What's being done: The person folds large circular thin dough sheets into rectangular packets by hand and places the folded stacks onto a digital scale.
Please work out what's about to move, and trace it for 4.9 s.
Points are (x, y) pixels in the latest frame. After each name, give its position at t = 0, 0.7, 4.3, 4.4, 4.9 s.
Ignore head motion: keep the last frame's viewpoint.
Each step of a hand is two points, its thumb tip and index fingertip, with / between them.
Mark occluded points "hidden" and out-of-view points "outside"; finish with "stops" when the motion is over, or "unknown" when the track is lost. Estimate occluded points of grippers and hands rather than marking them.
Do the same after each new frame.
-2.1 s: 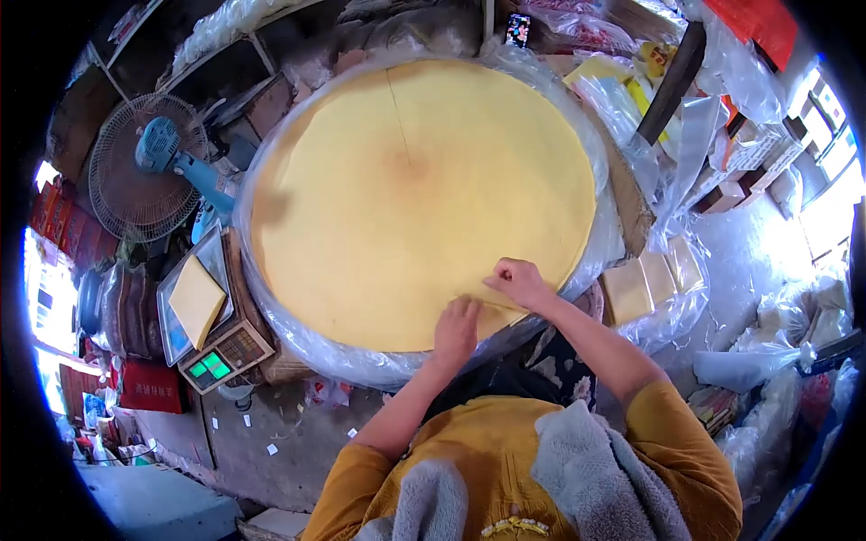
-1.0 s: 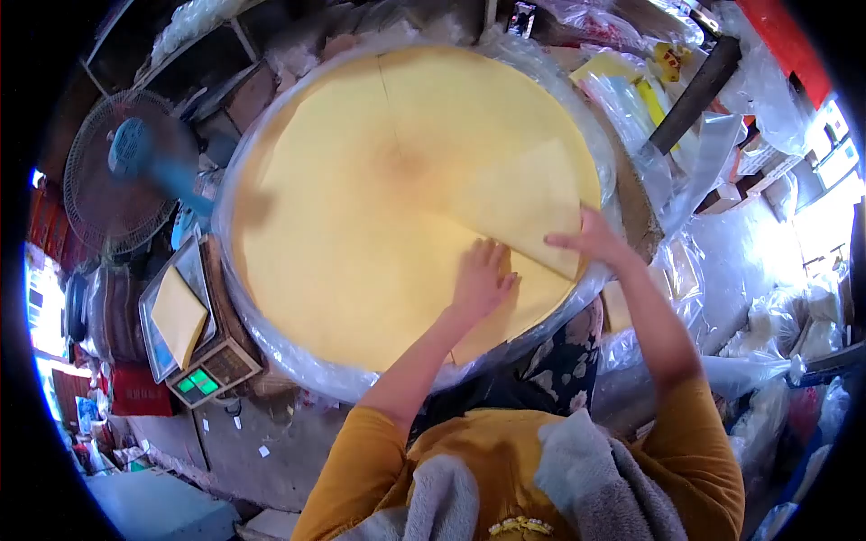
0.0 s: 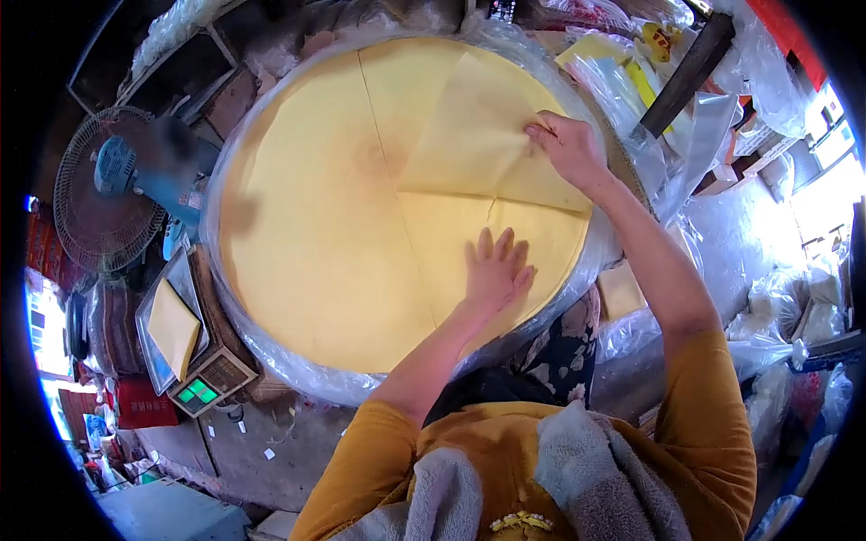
thin yellow dough sheet: (487, 142) (488, 99) (786, 331) (806, 327) hidden
left hand: (529, 269)/(521, 239) (507, 210)/(495, 189) (522, 214)/(499, 165) (559, 270)/(548, 205) (592, 356)/(604, 328)
right hand: (529, 129)/(533, 130) (534, 89)/(527, 83) unknown

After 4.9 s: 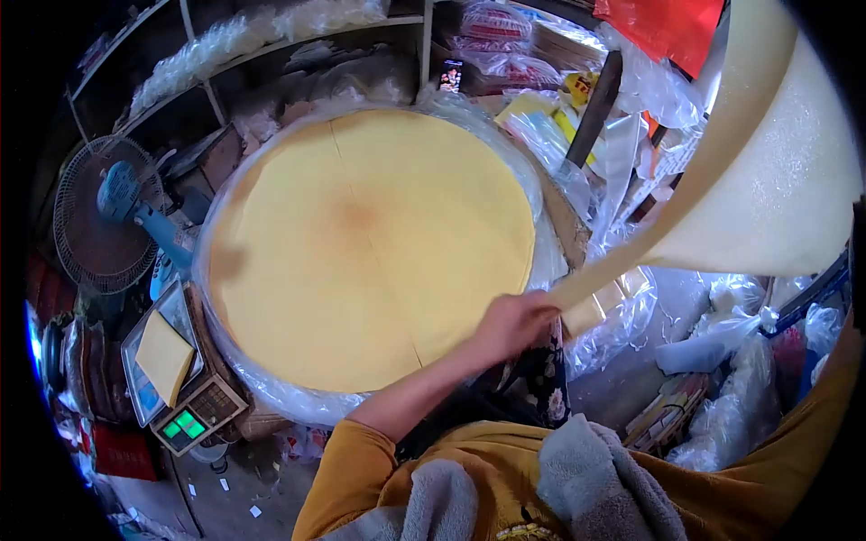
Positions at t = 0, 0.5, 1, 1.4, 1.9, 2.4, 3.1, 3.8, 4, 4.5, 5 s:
thin yellow dough sheet: (758, 183) (436, 67) (388, 221) (388, 225) (389, 225) (377, 233) (377, 226) (370, 211) (369, 217) (378, 224) (366, 230)
left hand: (547, 323)/(552, 301) (168, 107)/(169, 94) (257, 310)/(265, 295) (270, 315)/(273, 297) (270, 316)/(274, 297) (237, 289)/(240, 290) (315, 254)/(303, 237) (367, 268)/(347, 247) (364, 270)/(346, 248) (261, 265)/(242, 256) (404, 281)/(393, 256)
right hand: (638, 374)/(642, 344) (692, 18)/(696, 5) (542, 248)/(536, 238) (556, 292)/(542, 280) (555, 288)/(547, 281) (552, 275)/(550, 273) (543, 260)/(544, 259) (374, 284)/(371, 262) (402, 285)/(398, 264) (498, 265)/(494, 243) (426, 192)/(431, 182)

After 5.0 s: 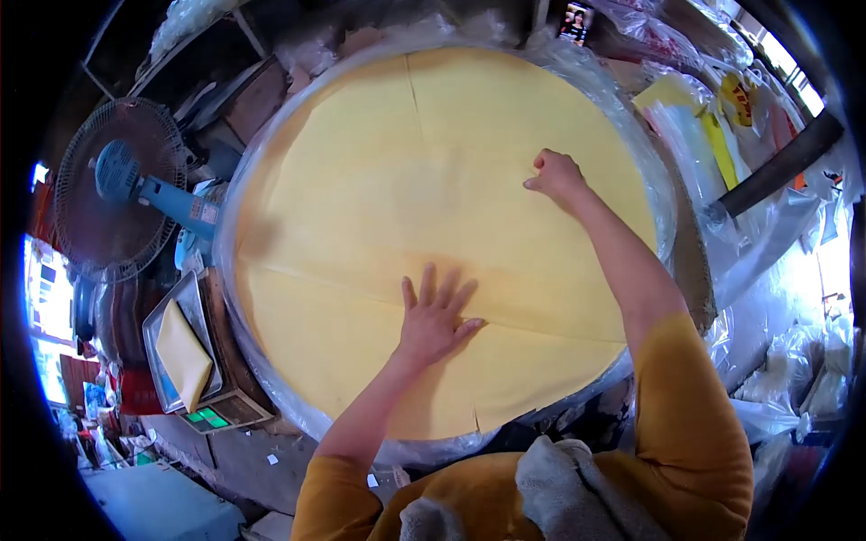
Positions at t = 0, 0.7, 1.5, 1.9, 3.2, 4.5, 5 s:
thin yellow dough sheet: (440, 230) (429, 265) (460, 269) (442, 273) (498, 262) (508, 288) (505, 269)
left hand: (479, 322)/(472, 281) (463, 320)/(461, 291) (418, 242)/(409, 208) (419, 236)/(408, 206) (452, 354)/(473, 322) (481, 363)/(464, 334) (505, 349)/(488, 312)
right hand: (531, 184)/(539, 170) (524, 263)/(518, 255) (608, 241)/(600, 237) (539, 248)/(527, 220) (535, 273)/(530, 241) (563, 330)/(571, 330) (530, 338)/(543, 306)

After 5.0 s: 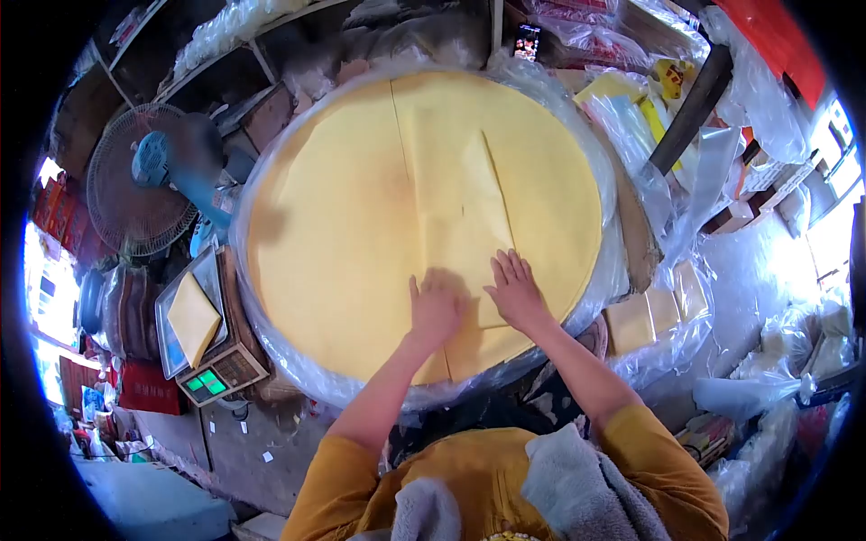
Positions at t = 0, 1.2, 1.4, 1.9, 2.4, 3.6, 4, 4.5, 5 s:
thin yellow dough sheet: (463, 230) (462, 210) (467, 247) (472, 254) (471, 257) (470, 273) (460, 245) (469, 244) (473, 246)
left hand: (468, 298)/(453, 268) (419, 187)/(416, 187) (418, 198)/(419, 193) (438, 276)/(429, 245) (443, 295)/(443, 274) (421, 318)/(432, 298) (421, 272)/(414, 263) (456, 244)/(440, 215) (455, 252)/(438, 220)
right hand: (489, 288)/(497, 260) (492, 178)/(493, 172) (502, 182)/(494, 179) (495, 211)/(509, 209) (497, 228)/(507, 212) (522, 294)/(505, 277) (505, 244)/(514, 245) (494, 238)/(502, 213) (503, 241)/(508, 215)

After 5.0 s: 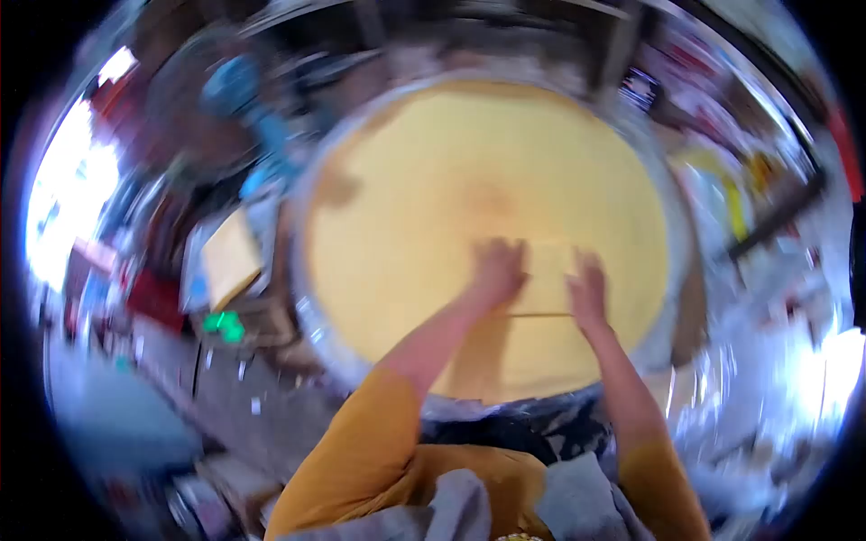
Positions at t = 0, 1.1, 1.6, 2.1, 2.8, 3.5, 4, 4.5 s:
thin yellow dough sheet: (541, 279) (399, 305) (364, 337) (371, 342) (397, 355) (416, 359) (279, 320) (207, 266)
left hand: (522, 280)/(515, 242) (372, 321)/(324, 297) (378, 352)/(368, 323) (373, 357)/(370, 325) (387, 378)/(370, 322) (403, 388)/(380, 327) (303, 338)/(265, 293) (212, 286)/(195, 264)
right hand: (570, 283)/(582, 258) (447, 303)/(451, 292) (405, 312)/(408, 311) (414, 315)/(414, 307) (458, 326)/(463, 298) (460, 322)/(461, 315) (459, 307)/(458, 292) (516, 356)/(513, 344)

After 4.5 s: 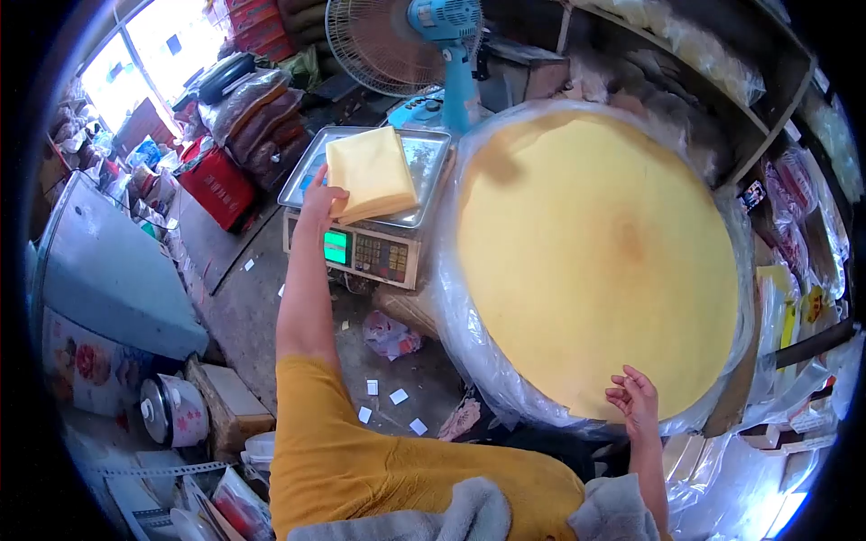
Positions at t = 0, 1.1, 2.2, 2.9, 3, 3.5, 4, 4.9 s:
thin yellow dough sheet: (663, 298) (663, 298) (671, 322) (670, 321) (670, 322) (672, 320) (679, 346) (630, 288)
left hand: (345, 195)/(327, 164) (398, 193)/(399, 161) (571, 393)/(593, 388) (594, 402)/(615, 387) (595, 402)/(616, 387) (596, 403)/(616, 389) (645, 334)/(639, 336) (519, 209)/(515, 208)
right hand: (629, 378)/(625, 368) (645, 416)/(645, 408) (620, 409)/(622, 408) (631, 402)/(630, 389) (632, 400)/(631, 388) (667, 382)/(668, 368) (719, 434)/(725, 420) (694, 444)/(695, 437)

